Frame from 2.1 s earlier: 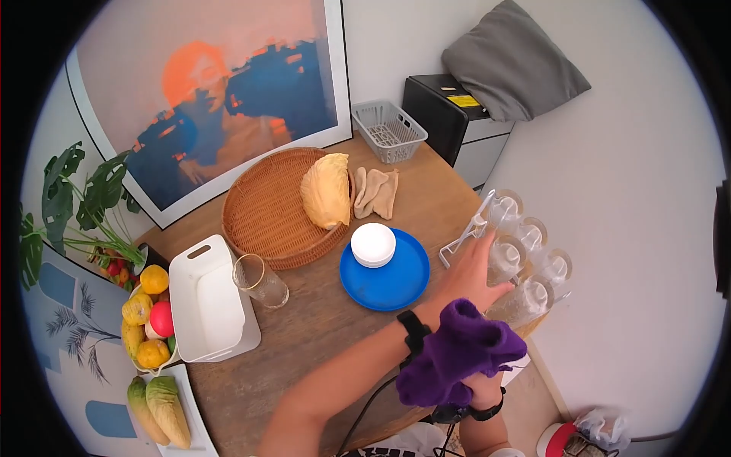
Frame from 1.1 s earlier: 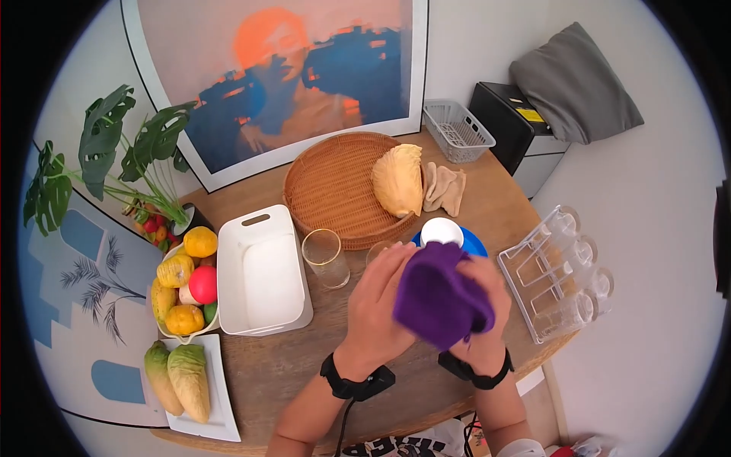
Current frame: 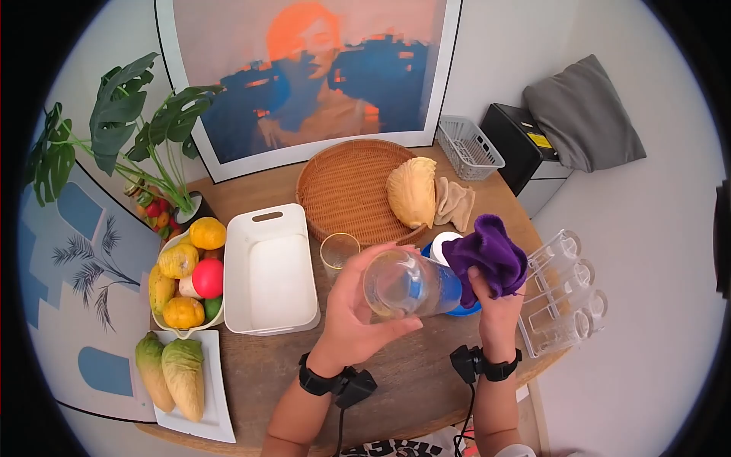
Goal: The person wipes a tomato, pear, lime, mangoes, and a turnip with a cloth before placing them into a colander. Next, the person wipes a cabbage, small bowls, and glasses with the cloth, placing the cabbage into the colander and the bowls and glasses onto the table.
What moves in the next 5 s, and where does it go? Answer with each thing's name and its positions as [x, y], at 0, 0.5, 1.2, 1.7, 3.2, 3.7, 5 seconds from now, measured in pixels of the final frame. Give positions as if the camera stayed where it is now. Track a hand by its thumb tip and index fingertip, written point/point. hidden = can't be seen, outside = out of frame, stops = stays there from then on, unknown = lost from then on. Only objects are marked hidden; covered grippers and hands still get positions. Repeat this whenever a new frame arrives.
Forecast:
purple cloth: [487, 258] [468, 250] [433, 289] [492, 275] [500, 300] [539, 271] [536, 243]
gold-rimmed drinking glass: [411, 284] [412, 285] [396, 271] [419, 262] [456, 268] [464, 275] [482, 314]
left hand: [422, 327]/[395, 243] [434, 310]/[403, 240] [407, 276]/[381, 249] [369, 260]/[385, 241] [419, 287]/[441, 275] [415, 287]/[458, 292] [443, 322]/[445, 274]
right hand: [470, 267]/[488, 245] [447, 263]/[468, 238] [430, 307]/[454, 272] [472, 288]/[505, 266] [477, 305]/[488, 287] [500, 274]/[522, 256] [529, 272]/[518, 251]

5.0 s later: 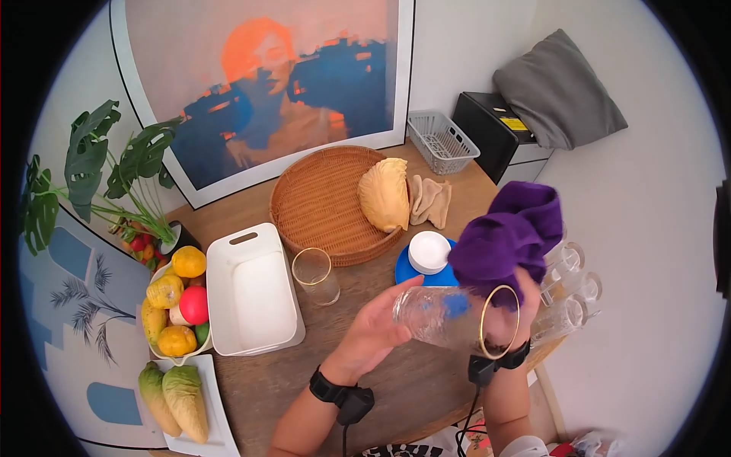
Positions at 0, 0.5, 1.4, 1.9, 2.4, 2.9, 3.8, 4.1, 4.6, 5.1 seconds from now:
purple cloth: [508, 238] [528, 276] [506, 304] [517, 341] [483, 265] [510, 364] [520, 300] [509, 314] [529, 313] [525, 333]
gold-rimmed drinking glass: [457, 318] [415, 287] [412, 305] [425, 328] [420, 317] [429, 348] [448, 317] [421, 294] [376, 260] [377, 257]
left hand: [412, 332]/[417, 280] [377, 305]/[370, 255] [383, 312]/[370, 271] [390, 327]/[397, 301] [408, 345]/[407, 305] [390, 306]/[405, 351] [430, 345]/[433, 300] [434, 328]/[407, 286] [394, 283]/[359, 259] [393, 294]/[352, 264]
right hand: [503, 269]/[491, 248] [511, 298]/[523, 253] [481, 315]/[487, 286] [490, 325]/[494, 315] [473, 297]/[470, 277] [490, 363]/[502, 347] [516, 327]/[517, 297] [490, 299]/[494, 279] [536, 318]/[518, 285] [513, 345]/[515, 316]

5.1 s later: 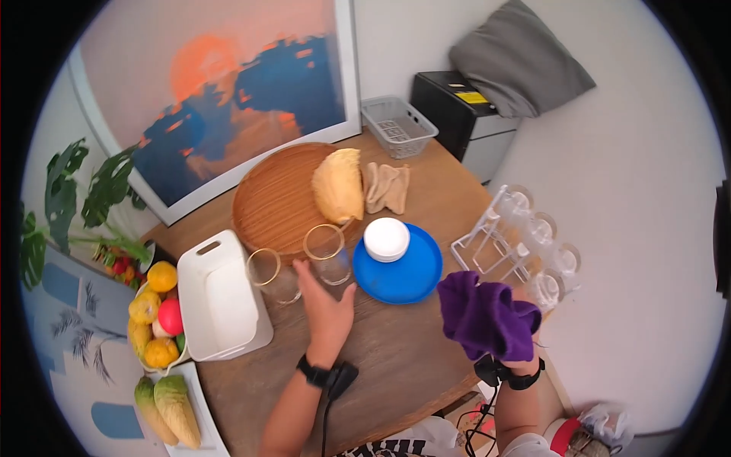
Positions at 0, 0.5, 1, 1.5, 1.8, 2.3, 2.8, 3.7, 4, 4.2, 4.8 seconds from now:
purple cloth: [489, 316] [520, 372] [578, 346] [390, 347] [385, 304] [387, 295] [384, 255] [392, 280] [371, 266] [311, 274] [369, 273]
gold-rimmed drinking glass: [538, 292] [538, 292] [550, 280] [365, 284] [331, 301] [329, 314] [301, 338] [302, 292] [312, 285] [313, 299] [308, 275]
left hand: [349, 286]/[303, 261] [521, 314]/[521, 273] [554, 308]/[545, 253] [375, 312]/[374, 272] [346, 319]/[326, 277] [330, 327]/[311, 280] [333, 373]/[282, 301] [325, 327]/[270, 246] [331, 304]/[283, 247] [346, 310]/[303, 253] [294, 282]/[283, 250]
right hand: [475, 330]/[476, 299] [524, 383]/[511, 354] [563, 362]/[563, 317] [396, 359]/[399, 322] [381, 324]/[389, 282] [373, 315]/[383, 271] [372, 270]/[380, 240] [384, 300]/[386, 269] [370, 286]/[375, 253] [323, 301]/[312, 257] [375, 300]/[379, 256]

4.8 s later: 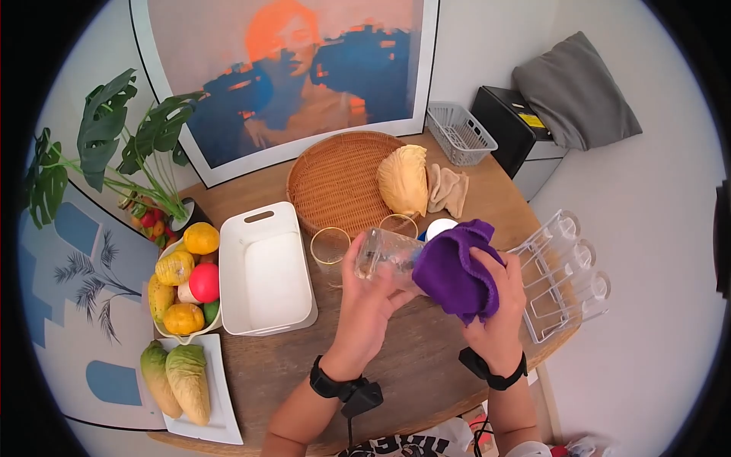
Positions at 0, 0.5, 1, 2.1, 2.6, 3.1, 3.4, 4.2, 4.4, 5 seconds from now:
purple cloth: [459, 267] [457, 254] [475, 236] [492, 243] [510, 247] [469, 261] [443, 301] [490, 302] [485, 310] [487, 296]
gold-rimmed drinking glass: [397, 260] [408, 276] [406, 264] [442, 264] [443, 265] [419, 236] [423, 233] [431, 299] [424, 293] [438, 297]
left hand: [388, 265]/[368, 232] [396, 278]/[383, 257] [383, 268]/[387, 250] [407, 309]/[436, 261] [400, 303]/[423, 254] [396, 285]/[402, 242] [418, 297]/[401, 236] [401, 334]/[414, 291] [397, 316]/[385, 250] [413, 308]/[404, 276]
right hand: [456, 293]/[475, 253] [446, 285]/[472, 237] [469, 275]/[479, 226] [479, 277]/[486, 239] [512, 278]/[497, 233] [474, 277]/[451, 253] [436, 330]/[437, 288] [476, 336]/[470, 293] [471, 345]/[468, 306] [492, 319]/[480, 291]

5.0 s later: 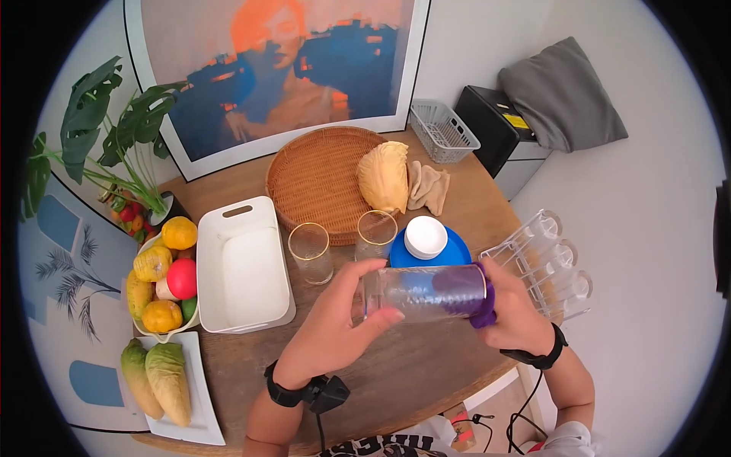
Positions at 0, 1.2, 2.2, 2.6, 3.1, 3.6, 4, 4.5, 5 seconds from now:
purple cloth: [468, 294] [420, 332] [439, 317] [470, 331] [471, 347] [481, 342] [491, 340] [515, 302] [467, 271]
gold-rimmed drinking glass: [419, 295] [379, 356] [327, 301] stops
gold-rimmed drinking glass: [539, 231] [539, 231] [539, 231] [539, 231] [539, 231] [545, 230] [563, 211] [461, 251] [416, 272]
left hand: [393, 306]/[383, 273] [345, 361]/[371, 360] [347, 321]/[315, 301] [355, 366]/[303, 330] [531, 252]/[536, 223] [541, 241]/[562, 214] [563, 229]/[576, 197] [450, 293]/[420, 239] [395, 305]/[396, 272]
right hand: [473, 317]/[461, 289] [447, 353]/[436, 340] [446, 347]/[432, 313] [467, 356]/[461, 333] [470, 364]/[465, 345] [480, 361]/[475, 342] [486, 360]/[483, 340] [520, 339]/[503, 289] [443, 296]/[450, 254]

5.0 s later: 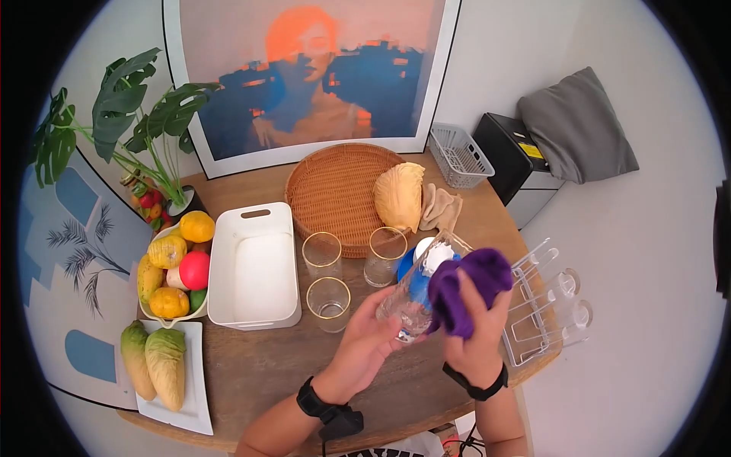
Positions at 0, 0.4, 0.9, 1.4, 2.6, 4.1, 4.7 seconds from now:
purple cloth: [468, 289] [413, 327] [457, 292] [456, 305] [424, 343] [460, 284] [460, 295]
gold-rimmed drinking glass: [420, 288] [417, 268] [414, 287] [420, 288] [418, 284] [412, 295] [405, 298]
left hand: [397, 315]/[402, 286] [368, 304]/[391, 285] [390, 332]/[389, 279] [370, 326]/[389, 274] [366, 322]/[375, 279] [388, 348]/[379, 290] [376, 346]/[372, 292]
right hand: [444, 311]/[454, 271] [398, 353]/[392, 317] [435, 315]/[454, 272] [431, 326]/[444, 289] [391, 364]/[400, 334] [436, 308]/[445, 267] [439, 320]/[456, 276]

